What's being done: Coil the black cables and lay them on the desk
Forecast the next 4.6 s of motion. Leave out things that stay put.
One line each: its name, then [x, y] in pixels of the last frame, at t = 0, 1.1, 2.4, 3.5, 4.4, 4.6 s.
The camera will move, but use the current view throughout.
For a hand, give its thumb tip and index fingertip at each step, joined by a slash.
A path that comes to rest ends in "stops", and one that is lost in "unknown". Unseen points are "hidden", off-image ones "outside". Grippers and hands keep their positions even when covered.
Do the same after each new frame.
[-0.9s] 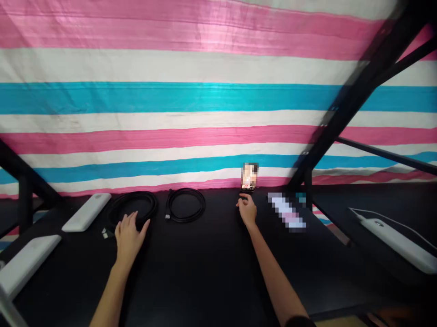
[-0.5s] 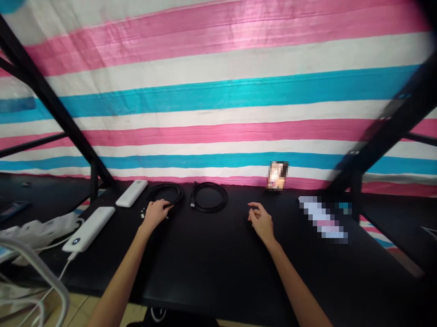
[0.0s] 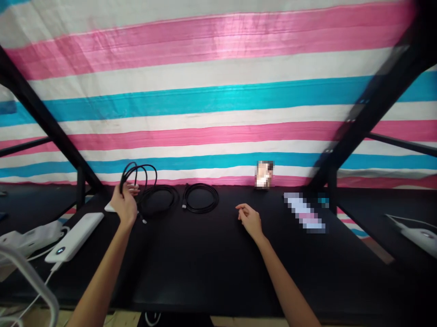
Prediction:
black cable: [138, 179] [194, 239] [188, 240] [202, 240] stops
left hand: [124, 183]/[131, 182] [171, 232]/[177, 240] [98, 236]/[75, 285] [140, 228]/[138, 224] [169, 233]/[166, 223] [167, 219]/[153, 207]
right hand: [240, 209]/[236, 210] [233, 218]/[207, 231] [248, 206]/[248, 205] [234, 216]/[232, 213] [220, 229]/[217, 219] [220, 228]/[217, 221]

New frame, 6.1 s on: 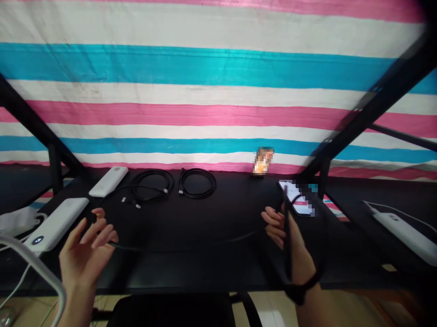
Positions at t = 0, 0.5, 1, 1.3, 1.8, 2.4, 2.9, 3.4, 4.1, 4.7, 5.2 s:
black cable: [208, 245] [228, 284] [252, 246] [246, 245] [236, 241] [232, 228] [239, 247] [230, 226] [222, 247] [216, 225] [227, 237]
left hand: [91, 222]/[94, 213] [111, 220]/[116, 216] [238, 233]/[241, 223] [247, 278]/[238, 228] [224, 246]/[240, 245] [208, 213]/[204, 209] [225, 231]/[231, 225] [204, 222]/[204, 228] [209, 228]/[213, 229] [196, 234]/[197, 235] [204, 245]/[208, 248]
right hand: [280, 202]/[277, 220] [320, 222]/[317, 236] [240, 223]/[247, 220] [236, 232]/[239, 221] [237, 228]/[243, 228] [258, 221]/[262, 235] [237, 246]/[244, 250] [253, 220]/[257, 237] [255, 259]/[270, 282] [232, 225]/[238, 212] [237, 237]/[247, 246]

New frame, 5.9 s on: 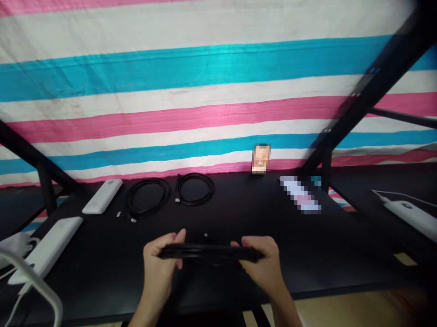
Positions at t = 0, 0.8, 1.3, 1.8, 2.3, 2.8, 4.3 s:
black cable: [210, 253] [207, 229] [207, 228] [213, 232] [209, 201] [195, 184] [192, 189]
left hand: [186, 230]/[178, 260] [192, 234]/[198, 232] [190, 240]/[186, 231] [191, 252]/[191, 241] [190, 223]/[196, 226] [181, 193]/[174, 187] [162, 208]/[156, 209]
right hand: [226, 245]/[239, 264] [231, 244]/[235, 266] [224, 229]/[228, 224] [235, 230]/[231, 235] [230, 198]/[230, 196] [212, 187]/[211, 181] [218, 186]/[217, 185]

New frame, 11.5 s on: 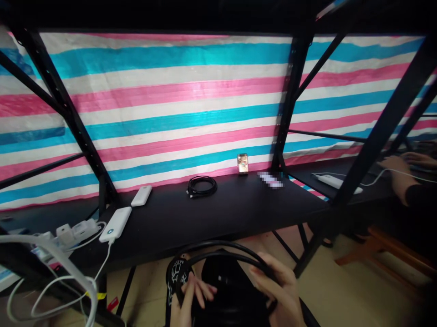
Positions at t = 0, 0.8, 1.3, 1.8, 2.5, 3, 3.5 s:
black cable: [224, 272] [216, 250] [207, 244] [234, 238] [219, 221] [209, 223] [207, 207]
left hand: [192, 273]/[200, 308] [194, 253]/[198, 260] [178, 256]/[179, 252] [192, 265]/[196, 269] [134, 246]/[142, 255] [138, 241]/[142, 235] [141, 220]/[144, 213]
right hand: [249, 267]/[250, 273] [240, 232]/[241, 254] [228, 226]/[221, 237] [262, 227]/[254, 236] unknown

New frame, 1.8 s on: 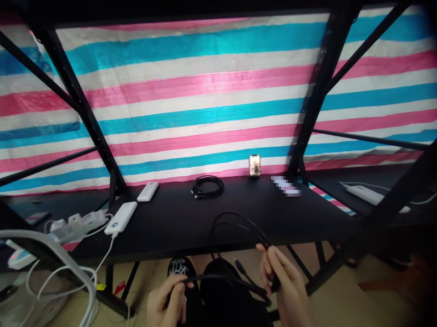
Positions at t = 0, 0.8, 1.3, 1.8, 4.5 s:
black cable: [232, 256] [220, 229] [209, 229] [207, 214] [223, 250]
left hand: [182, 281]/[189, 282] [128, 248]/[137, 256] [136, 239]/[141, 235] [140, 219]/[143, 213] [193, 244]/[194, 232]

